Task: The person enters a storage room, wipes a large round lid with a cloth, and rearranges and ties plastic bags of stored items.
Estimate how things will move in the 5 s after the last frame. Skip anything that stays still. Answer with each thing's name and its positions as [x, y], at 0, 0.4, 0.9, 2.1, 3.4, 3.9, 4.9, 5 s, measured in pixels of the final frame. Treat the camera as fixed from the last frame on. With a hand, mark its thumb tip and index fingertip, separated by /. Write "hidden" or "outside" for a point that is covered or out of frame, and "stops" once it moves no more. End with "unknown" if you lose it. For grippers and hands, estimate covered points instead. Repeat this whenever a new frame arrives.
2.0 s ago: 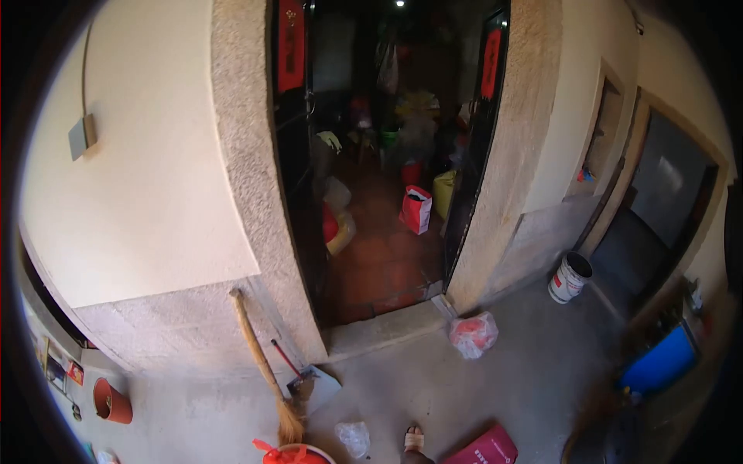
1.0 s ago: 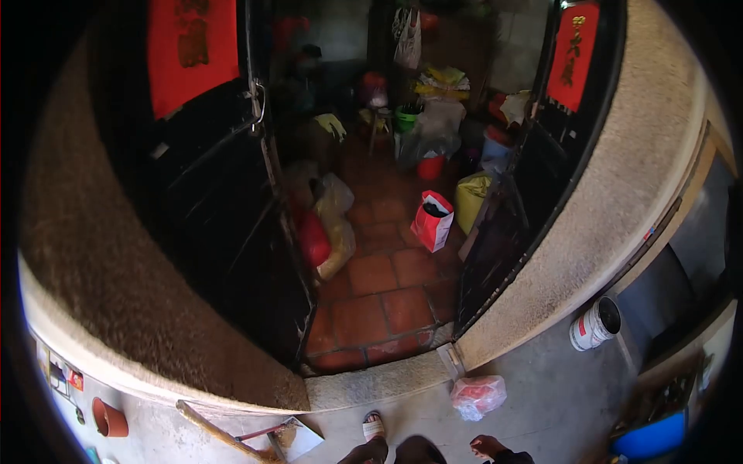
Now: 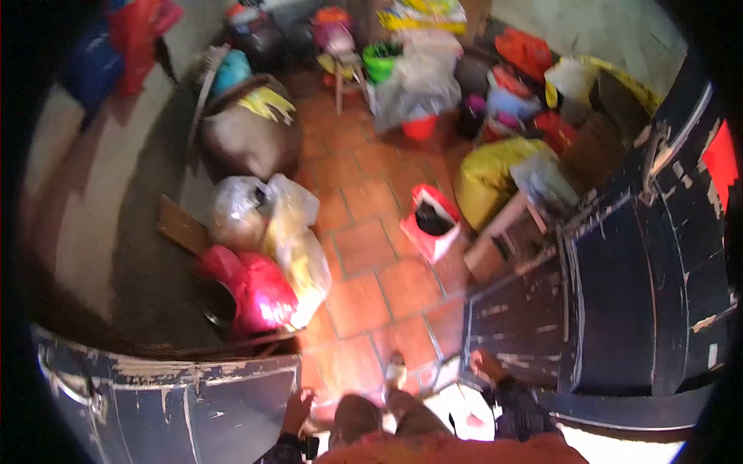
red and white paper gift bag: [431, 226] [431, 226] [431, 226] [428, 217] [416, 184] [419, 189] [426, 196] [427, 194]
black plastic bag: [433, 218] [433, 218] [433, 218] [433, 218] [428, 198] [446, 209] [446, 256] [446, 249]
left hand: [312, 396]/[314, 395] [302, 389]/[303, 394] [288, 248]/[288, 251] [355, 182]/[353, 188] [403, 155]/[405, 154] [412, 162]/[412, 158] [428, 171]/[429, 169] [430, 171]/[434, 168]
right hand: [473, 361]/[473, 364] [443, 321]/[443, 321] [427, 246]/[427, 246] [406, 211]/[405, 210] [446, 183]/[450, 183] [487, 190]/[486, 190] [496, 263]/[501, 253] [491, 252]/[495, 241]

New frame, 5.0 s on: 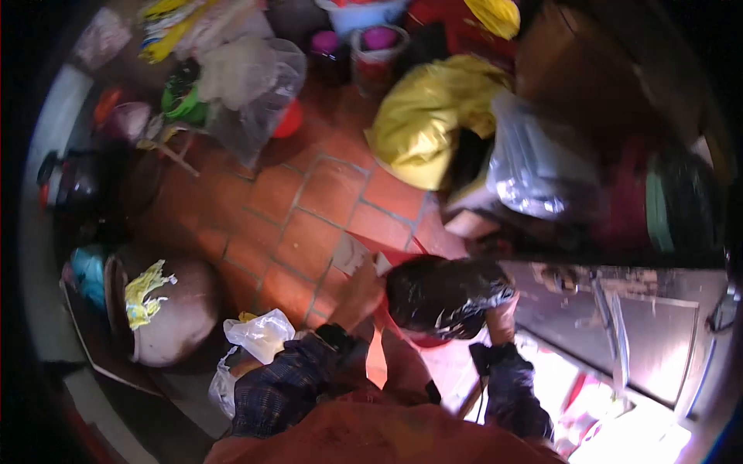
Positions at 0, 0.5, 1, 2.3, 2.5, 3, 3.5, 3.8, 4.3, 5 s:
red and white paper gift bag: [389, 276] [411, 286] [413, 283] [272, 235] [248, 224] [210, 197] [191, 195] [188, 203] [206, 216] [221, 225]
black plastic bag: [447, 297] [426, 307] [422, 305] [234, 241] [206, 229] [169, 196] [160, 193] [160, 196] [182, 212] [197, 221]
left hand: [379, 272]/[377, 256] [381, 275]/[375, 260] [386, 283]/[384, 273] [229, 276]/[236, 275] [207, 256]/[215, 258] [171, 222]/[176, 223] [158, 210]/[160, 212] [160, 210]/[161, 212] [181, 222]/[185, 225] [194, 233]/[198, 250]
right hand: [506, 292]/[505, 277] [428, 329]/[439, 295] [460, 291]/[449, 281] [250, 229]/[257, 227] [211, 216]/[216, 208] [170, 172]/[179, 174] [148, 150]/[149, 151] [146, 139]/[141, 137] [150, 137]/[149, 135] [148, 141]/[146, 140]

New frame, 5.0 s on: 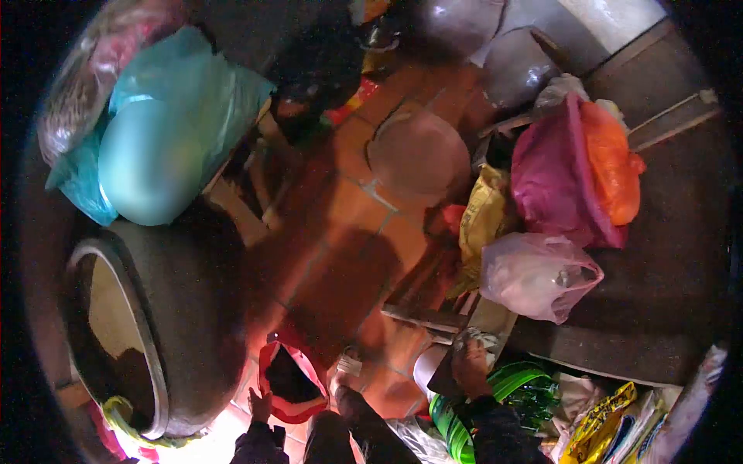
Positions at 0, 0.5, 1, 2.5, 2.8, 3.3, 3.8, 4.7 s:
red and white paper gift bag: [293, 380] [298, 339] [298, 339] hidden hidden hidden hidden hidden
black plastic bag: [291, 379] [293, 363] hidden hidden hidden hidden hidden hidden
whitish wiping cloth: [476, 342] [442, 349] [467, 186] [492, 42] [530, 35] [539, 44] [530, 32] [567, 100]
left hand: [269, 392]/[248, 384] [264, 354]/[261, 351] [261, 237]/[256, 240] [358, 20]/[355, 23] outside/[413, 4] [512, 23]/[510, 27] [519, 23]/[518, 23] [530, 39]/[532, 33]
right hand: [455, 356]/[464, 341] [447, 348]/[439, 328] [456, 174]/[450, 162] [499, 39]/[500, 42] [535, 29]/[537, 33] [540, 47]/[542, 42] [529, 34]/[526, 30] [568, 97]/[570, 99]

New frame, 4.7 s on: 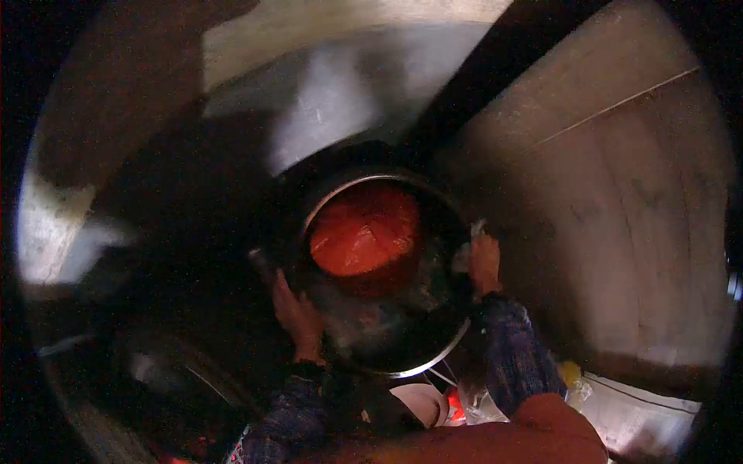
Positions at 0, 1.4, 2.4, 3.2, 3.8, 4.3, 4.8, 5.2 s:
whitish wiping cloth: [470, 246] hidden [513, 306] [367, 166] [448, 238] [500, 291] [503, 201] [418, 173]
left hand: [304, 295]/[280, 271] [305, 307]/[277, 279] [299, 304]/[270, 278] [353, 259]/[328, 247] [352, 290]/[335, 277] [367, 277]/[347, 261] stops
right hand: [470, 250]/[474, 239] [441, 359]/[446, 345] [507, 310]/[511, 295] [353, 195]/[355, 185] [422, 352]/[418, 344] [485, 305]/[496, 295] [497, 218]/[499, 202] [431, 165]/[415, 158]

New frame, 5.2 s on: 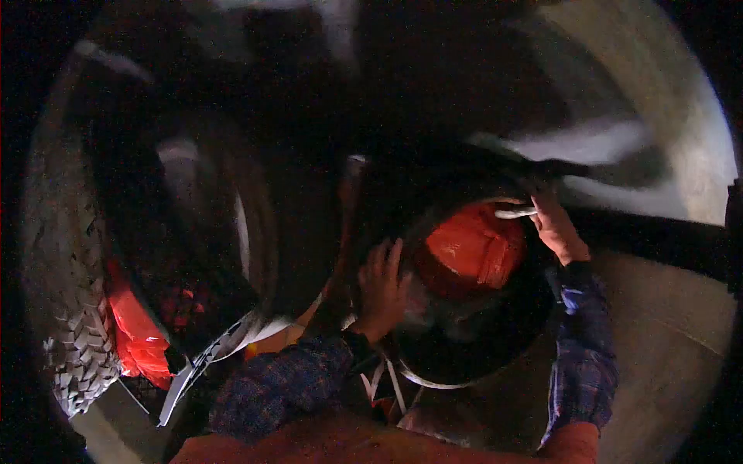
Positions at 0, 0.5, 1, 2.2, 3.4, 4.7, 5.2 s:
whitish wiping cloth: [521, 209] [448, 270] [361, 331] hidden [405, 357] [501, 331] [407, 350]
left hand: [407, 276]/[397, 241] [351, 276]/[344, 261] [372, 307]/[355, 283] [423, 161]/[417, 149] [397, 342]/[414, 341] [412, 355]/[393, 338] [416, 359]/[411, 334]
right hand: [537, 211]/[531, 193] [381, 207]/[375, 194] [384, 349]/[378, 333] [394, 368]/[405, 349] [415, 396]/[416, 387] [480, 343]/[493, 344] [395, 355]/[406, 349]

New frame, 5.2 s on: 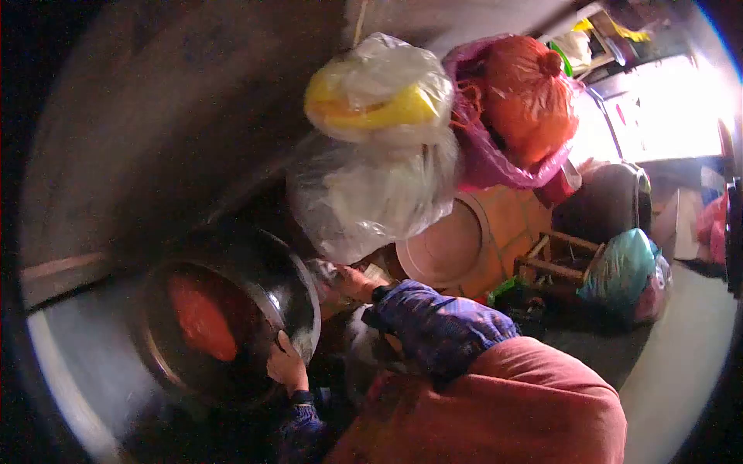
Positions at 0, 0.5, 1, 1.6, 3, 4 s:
whitish wiping cloth: [323, 276] [308, 305] [447, 284] [515, 284] [470, 194] [480, 207]
large round clay lid: [441, 240] [441, 240] [441, 240] [441, 240] [456, 236] [482, 227]
left hand: [283, 334]/[275, 340] [283, 333]/[279, 342] [282, 332]/[273, 336] [447, 250]/[440, 253] [416, 225]/[408, 230] [460, 221]/[445, 219]
right hand: [333, 286]/[325, 274] [310, 308]/[307, 300] [443, 300]/[441, 283] [514, 286]/[518, 277] [463, 196]/[463, 188] [480, 213]/[479, 211]

